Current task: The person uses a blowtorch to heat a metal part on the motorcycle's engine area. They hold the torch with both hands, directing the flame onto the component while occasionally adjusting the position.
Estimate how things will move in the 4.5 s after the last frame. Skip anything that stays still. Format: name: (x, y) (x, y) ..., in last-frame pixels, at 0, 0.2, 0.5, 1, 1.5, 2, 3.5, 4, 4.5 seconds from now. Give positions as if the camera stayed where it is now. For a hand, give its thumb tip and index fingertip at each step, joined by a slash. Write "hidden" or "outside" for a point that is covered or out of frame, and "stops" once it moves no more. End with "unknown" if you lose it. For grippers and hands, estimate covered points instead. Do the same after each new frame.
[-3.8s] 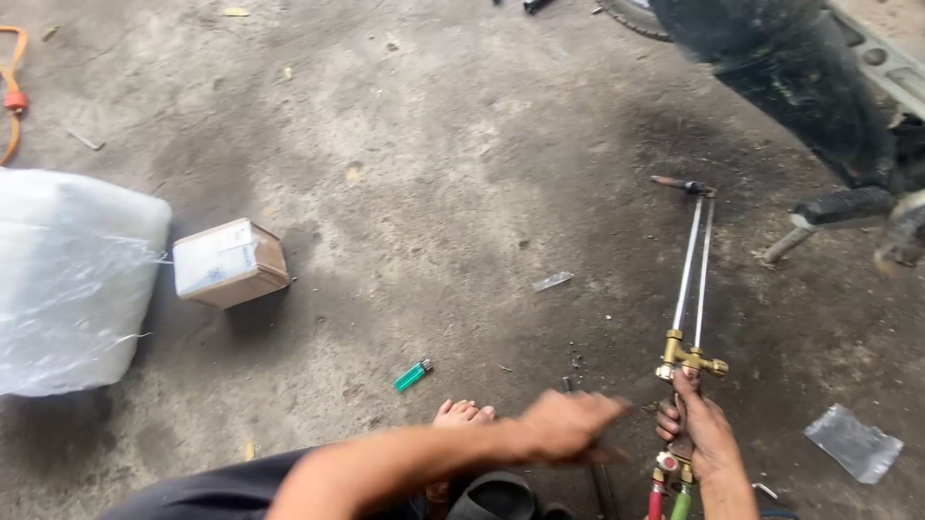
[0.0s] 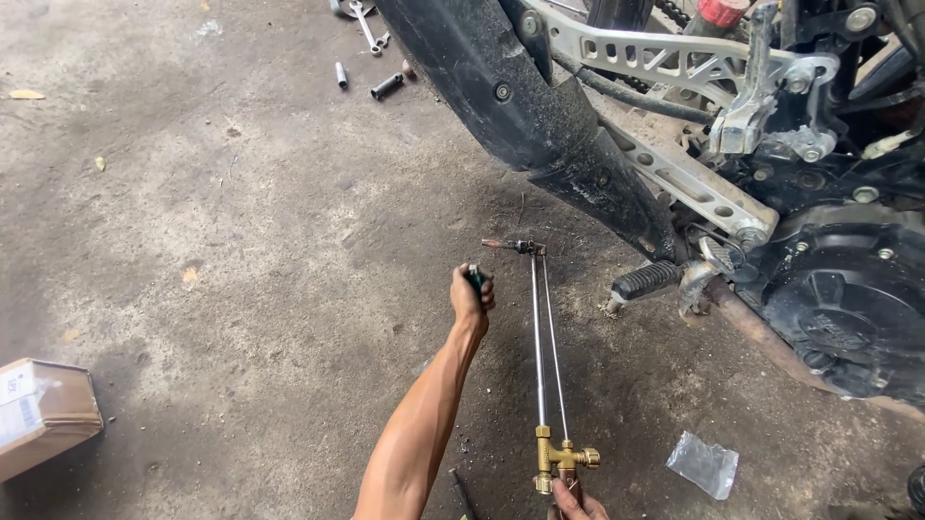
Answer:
brass and steel blowtorch: (555, 449) (556, 449) (557, 449) (552, 442) (559, 443) (580, 461) (572, 456) (571, 454) (584, 463)
green lighter: (476, 280) (477, 273) (478, 301) (475, 371) (429, 391) (385, 411) stops
left hand: (462, 263)/(487, 275) (466, 259)/(481, 273) (467, 276)/(488, 295) (461, 330)/(483, 350) (443, 440)/(433, 414) outside (573, 484)/(557, 487) (569, 480)/(559, 492) (575, 483)/(563, 498)

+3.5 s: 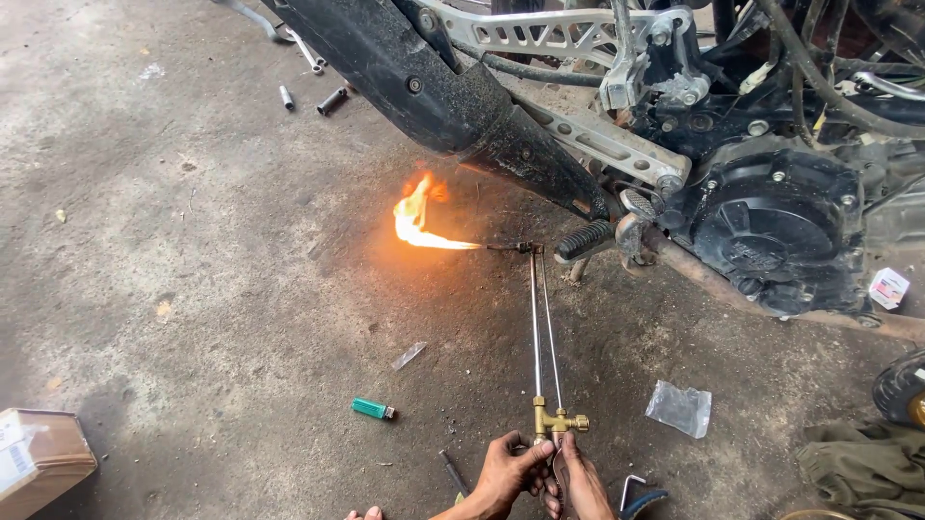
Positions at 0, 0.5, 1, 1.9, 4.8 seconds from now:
brass and steel blowtorch: (551, 419) (550, 418) (562, 423) (669, 501) (658, 486)
left hand: (553, 443)/(541, 450) (550, 442)/(543, 454) (556, 443)/(547, 459) (687, 466)/(664, 435) outside
right hand: (568, 431)/(535, 455) (567, 431)/(543, 471) (565, 442)/(550, 453) (658, 519)/outside (647, 515)/(635, 518)

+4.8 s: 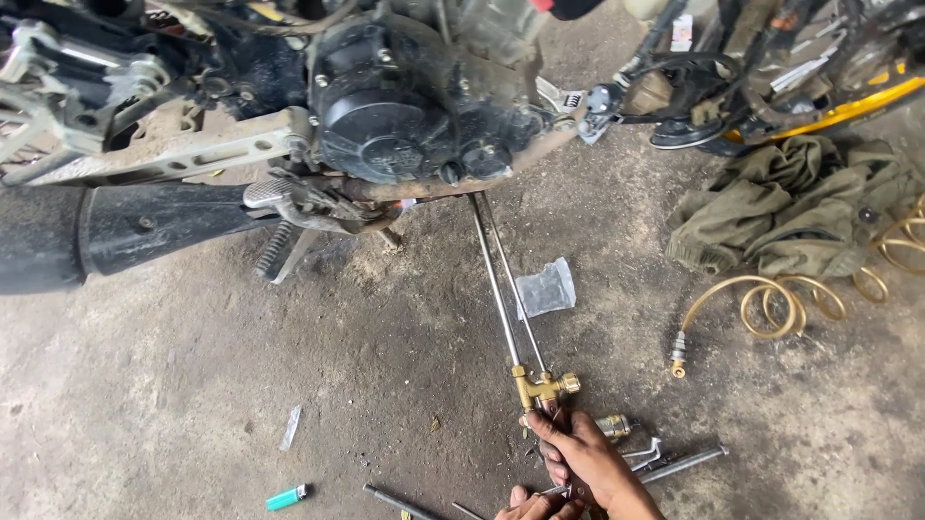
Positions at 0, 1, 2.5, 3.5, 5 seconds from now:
left hand: (565, 503)/(574, 512) outside/(578, 497) (567, 516)/(570, 501) (573, 516)/(578, 495) (567, 505)/(569, 498)

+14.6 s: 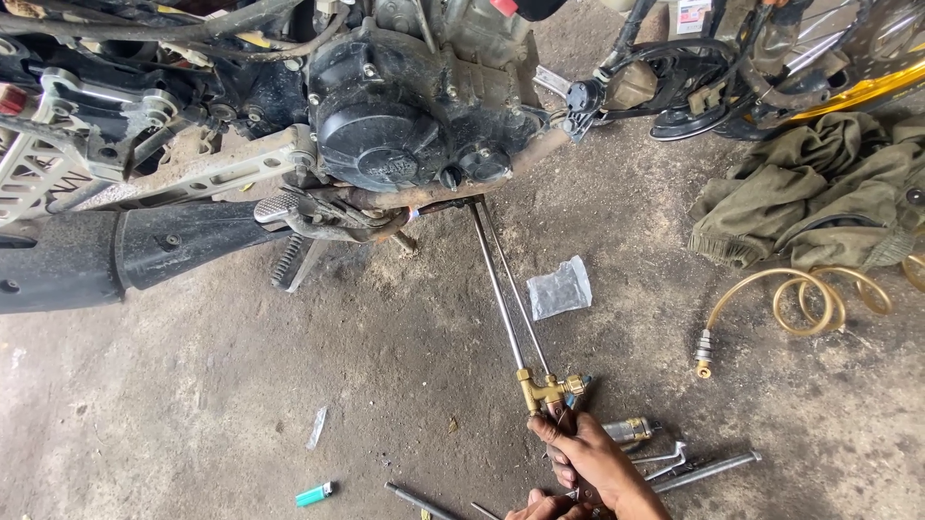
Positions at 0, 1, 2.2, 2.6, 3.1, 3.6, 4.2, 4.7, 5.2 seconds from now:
brass and steel blowtorch: (542, 389) (542, 381) (553, 380) (558, 387) (556, 396) (558, 400) (554, 400) (554, 399) (553, 383)
left hand: (581, 510)/(580, 514) (582, 512)/(584, 497) (256, 270)/(231, 235) (277, 241)/(267, 218) (280, 219)/(284, 212) (284, 221)/(282, 189) (288, 216)/(284, 189) (288, 219)/(283, 192) (290, 179)/(274, 226)
right hand: (537, 429)/(537, 431) (535, 420)/(538, 425) (546, 422)/(542, 414) (550, 419)/(553, 421) (549, 429)/(550, 421) (549, 432)/(550, 433) (546, 432)/(545, 429) (546, 432)/(544, 431) (542, 418)/(550, 423)

